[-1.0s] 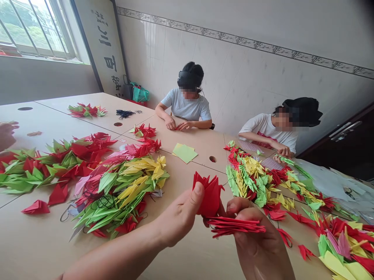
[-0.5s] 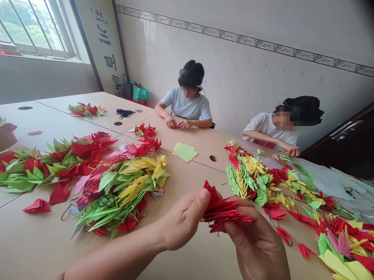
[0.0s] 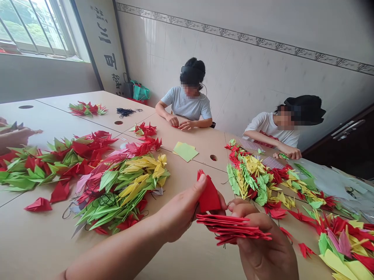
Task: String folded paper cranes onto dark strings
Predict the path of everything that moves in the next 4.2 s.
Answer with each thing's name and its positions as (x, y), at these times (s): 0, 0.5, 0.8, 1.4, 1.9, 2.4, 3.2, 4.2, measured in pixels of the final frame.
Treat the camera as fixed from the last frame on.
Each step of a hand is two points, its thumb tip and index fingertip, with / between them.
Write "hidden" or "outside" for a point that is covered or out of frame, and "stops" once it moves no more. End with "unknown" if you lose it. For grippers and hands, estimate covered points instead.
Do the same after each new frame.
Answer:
bunch of red paper cranes: (221, 215) (226, 213) (225, 212) (212, 209) (199, 215) (200, 214) (202, 216) (203, 217)
left hand: (204, 172)/(220, 214) (242, 239)/(218, 236) (243, 241)/(230, 237) (218, 218)/(210, 213) (199, 219)/(199, 219) (199, 216)/(200, 215) (199, 220)/(201, 218) (203, 224)/(201, 225)
right hand: (240, 231)/(240, 227) (230, 216)/(229, 203) (230, 215)/(228, 199) (213, 208)/(206, 196) (198, 220)/(197, 201) (204, 218)/(198, 208) (204, 219)/(201, 215) (203, 222)/(202, 227)

